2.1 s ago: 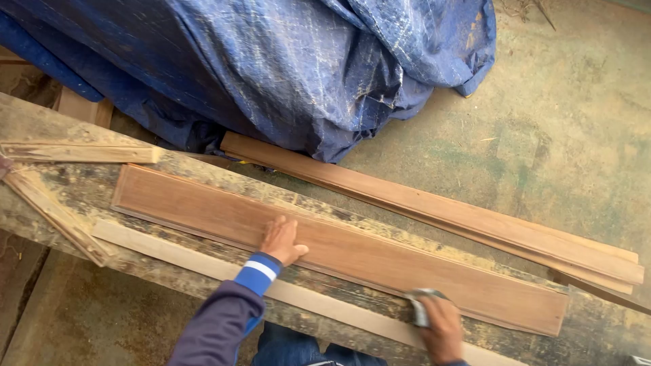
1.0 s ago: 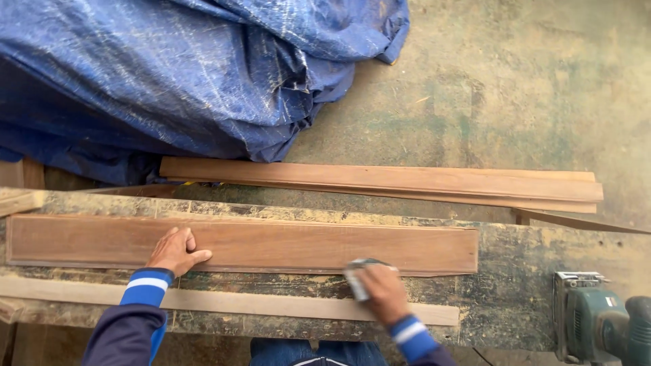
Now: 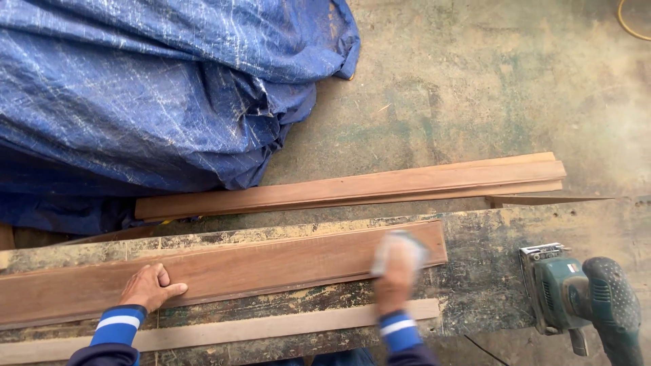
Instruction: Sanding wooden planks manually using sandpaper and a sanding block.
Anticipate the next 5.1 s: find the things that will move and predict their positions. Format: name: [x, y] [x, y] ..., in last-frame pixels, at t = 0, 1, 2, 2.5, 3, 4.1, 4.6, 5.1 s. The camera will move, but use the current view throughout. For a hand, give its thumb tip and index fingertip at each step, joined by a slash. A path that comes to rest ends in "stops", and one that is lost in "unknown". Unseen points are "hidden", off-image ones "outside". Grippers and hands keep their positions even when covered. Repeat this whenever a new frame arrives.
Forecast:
wide reddish wooden plank: [209, 274] [177, 274] [165, 298] [138, 323] [170, 289] [204, 293] outside outside
white and blue folded sandpaper: [400, 253] [379, 263] hidden hidden [302, 249] [348, 245] hidden hidden
left hand: [185, 287]/[165, 286] [172, 283]/[149, 282] [191, 274]/[166, 245] [172, 298]/[152, 292] [146, 324]/[100, 299] [159, 320]/[137, 323] outside outside
right hand: [390, 264]/[396, 244] [360, 276]/[363, 252] unknown

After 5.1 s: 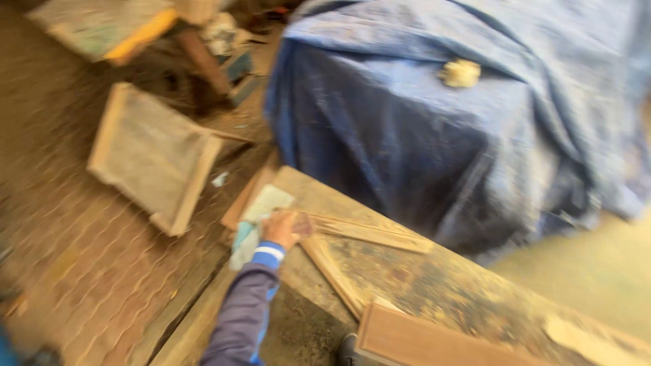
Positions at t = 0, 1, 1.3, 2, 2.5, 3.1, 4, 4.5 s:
wide reddish wooden plank: [448, 348] outside outside outside outside outside outside outside
small brown sandpaper piece: [301, 224] outside outside outside outside outside outside outside
left hand: [298, 236]/[295, 215] outside outside outside outside outside outside outside

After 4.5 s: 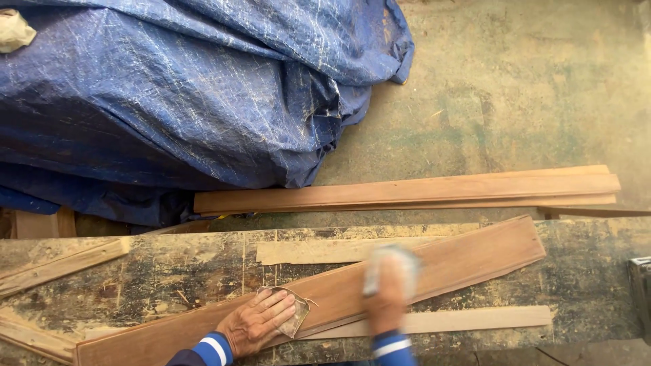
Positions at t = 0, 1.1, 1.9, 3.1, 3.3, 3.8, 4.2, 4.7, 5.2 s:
wide reddish wooden plank: [315, 301] [331, 291] [354, 285] [323, 294] [327, 294] [330, 291] [319, 292] [326, 288] [327, 292]
white and blue folded sandpaper: [392, 272] [510, 258] [512, 252] [522, 251] [525, 250] [387, 296] [426, 287] [431, 274] [472, 249]
small brown sandpaper piece: [286, 310] [431, 253] [353, 283] [436, 261] [493, 237] [337, 290] [335, 289] [333, 292] [325, 295]
left hand: [280, 325]/[293, 303] [430, 278]/[432, 252] [361, 291]/[368, 274] [442, 268]/[452, 251] [487, 252]/[494, 232] [329, 307]/[344, 284] [329, 307]/[343, 283] [324, 308]/[339, 285] [322, 310]/[332, 288]
right hand: [376, 272]/[386, 256] [499, 280]/[496, 248] [504, 278]/[499, 245] [514, 275]/[510, 242] [515, 274]/[512, 241] [402, 305]/[394, 281] [427, 298]/[426, 274] [435, 284]/[435, 262] [457, 254]/[464, 237]

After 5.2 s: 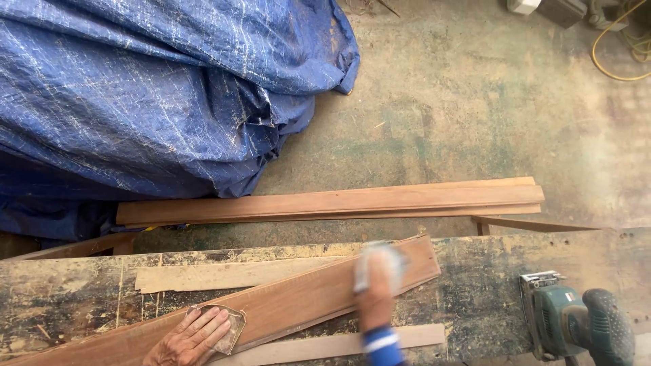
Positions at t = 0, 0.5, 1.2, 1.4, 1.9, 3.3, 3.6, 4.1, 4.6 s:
wide reddish wooden plank: [224, 323] [209, 323] [215, 323] [215, 324] [222, 319] [224, 324] [224, 315] [216, 327] [174, 344]
white and blue folded sandpaper: [380, 267] [413, 260] [310, 310] [411, 266] [412, 285] [442, 275] [446, 275] [180, 337] [168, 333]
small brown sandpaper piece: [221, 327] [218, 324] [219, 324] [218, 326] [216, 327] [311, 294] [333, 286] [89, 358] outside
left hand: [218, 343]/[227, 319] [215, 343]/[224, 318] [211, 344]/[226, 319] [210, 345]/[224, 319] [218, 342]/[228, 318] [319, 309]/[327, 286] [331, 309]/[337, 279] outside/[93, 348] outside/[71, 361]
right hand: [366, 273]/[372, 255] [398, 273]/[399, 249] [308, 323]/[304, 300] [392, 277]/[393, 259] [398, 293]/[398, 274] [432, 300]/[430, 265] [436, 299]/[433, 266] [200, 343]/[179, 322] [171, 347]/[156, 327]

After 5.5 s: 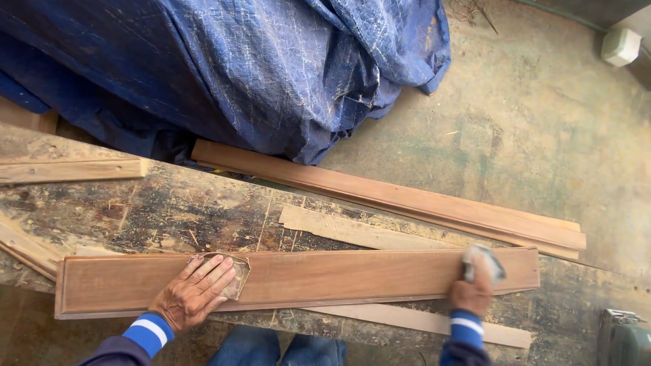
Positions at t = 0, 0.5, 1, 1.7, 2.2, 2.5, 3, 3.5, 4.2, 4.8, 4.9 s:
wide reddish wooden plank: [300, 279] [303, 276] [304, 274] [348, 273] [371, 272] [377, 274] [387, 268] [393, 266] [392, 270] [414, 275] [404, 275]
white and blue folded sandpaper: [482, 264] [411, 293] [411, 285] [490, 271] [517, 266] [537, 267] [541, 268] [542, 267] [544, 269] [513, 271] [453, 267]
small brown sandpaper piece: [225, 276] [227, 272] [227, 273] [294, 272] [405, 278] [472, 276] [469, 277] [458, 276] [502, 263] [234, 259] [230, 269]
left hand: [223, 297]/[232, 268] [226, 293]/[236, 265] [226, 293]/[236, 265] [300, 289]/[310, 268] [406, 296]/[418, 274] [465, 288]/[477, 272] [460, 291]/[478, 278] [451, 284]/[473, 272] [493, 271]/[506, 256] [252, 273]/[241, 251] [247, 276]/[233, 255]
right hand: [453, 265]/[462, 251] [398, 300]/[398, 284] [398, 290]/[399, 275] [477, 281]/[476, 260] [510, 280]/[508, 257] [523, 283]/[527, 257] [526, 284]/[532, 257] [528, 285]/[534, 257] [528, 288]/[536, 258] [496, 296]/[497, 279] [447, 291]/[439, 265]

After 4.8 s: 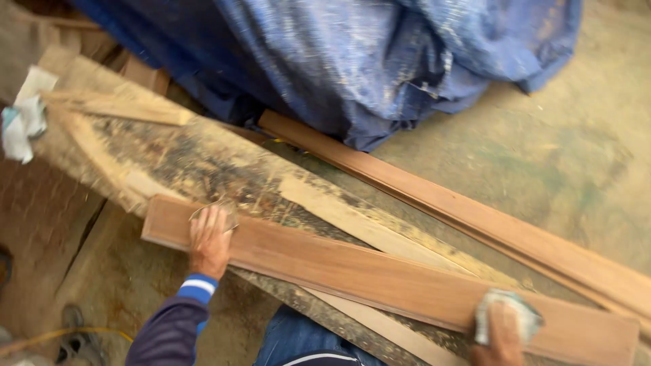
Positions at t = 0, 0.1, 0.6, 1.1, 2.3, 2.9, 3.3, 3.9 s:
wide reddish wooden plank: [381, 283] [376, 280] [298, 275] [276, 267] [272, 268] [291, 269] [292, 269] [276, 268]
white and blue folded sandpaper: [508, 317] [432, 289] [379, 270] [291, 280] [326, 302] [353, 308] [267, 281] [312, 272]
small brown sandpaper piece: [217, 217] [212, 224] [208, 223] [200, 222] stops
left hand: [230, 233]/[224, 211] [227, 235]/[218, 213] [221, 238]/[209, 215] [214, 237]/[202, 214] stops
right hand: [480, 339]/[483, 319] [420, 313]/[415, 281] [362, 299]/[356, 264] [298, 301]/[276, 278] [325, 314]/[310, 296] [347, 320]/[336, 302] [270, 299]/[258, 281] [308, 293]/[301, 269]

